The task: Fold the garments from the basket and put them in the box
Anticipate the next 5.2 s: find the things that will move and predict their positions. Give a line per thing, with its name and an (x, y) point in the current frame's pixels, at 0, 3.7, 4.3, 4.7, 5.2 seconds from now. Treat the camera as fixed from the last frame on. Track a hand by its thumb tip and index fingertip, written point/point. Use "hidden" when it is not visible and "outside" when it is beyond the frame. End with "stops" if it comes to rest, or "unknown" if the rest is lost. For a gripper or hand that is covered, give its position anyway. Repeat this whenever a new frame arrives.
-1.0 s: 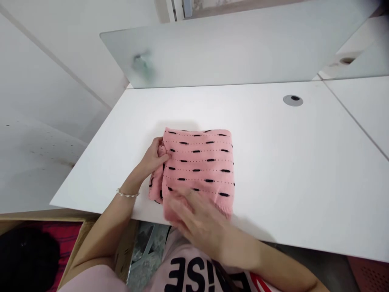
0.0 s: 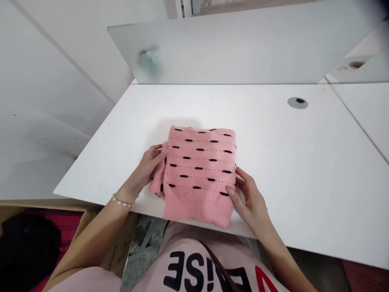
black buttoned shirt with white-striped trim: hidden hidden hidden (374, 150) (293, 182)
left hand: (170, 148)/(169, 145) (236, 216)/(238, 217) (243, 220)/(243, 219) (236, 215)/(236, 210) (233, 206)/(235, 205)

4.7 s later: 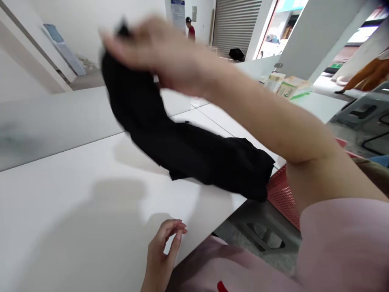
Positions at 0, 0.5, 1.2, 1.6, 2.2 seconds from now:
black buttoned shirt with white-striped trim: (185, 148) (198, 173) (198, 202) (200, 204) (196, 207)
left hand: (178, 229)/(180, 224) (174, 224)/(177, 221) (152, 249)/(167, 252) (153, 241)/(167, 241) (146, 187)/(170, 171)
right hand: (121, 82)/(138, 100) (203, 161)/(204, 155) (212, 155)/(211, 151) (208, 163)/(209, 164) (214, 224)/(214, 221)

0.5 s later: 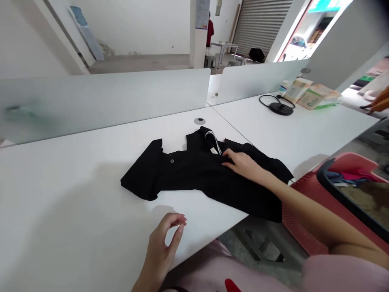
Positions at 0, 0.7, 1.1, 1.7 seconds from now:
black buttoned shirt with white-striped trim: (210, 174) (207, 204) (208, 206) (206, 209)
left hand: (181, 222)/(183, 220) (157, 244)/(171, 250) (159, 237)/(174, 239) (156, 181)/(181, 168)
right hand: (217, 162)/(218, 157) (226, 158)/(225, 153) (221, 165)/(221, 166) (223, 230)/(222, 226)

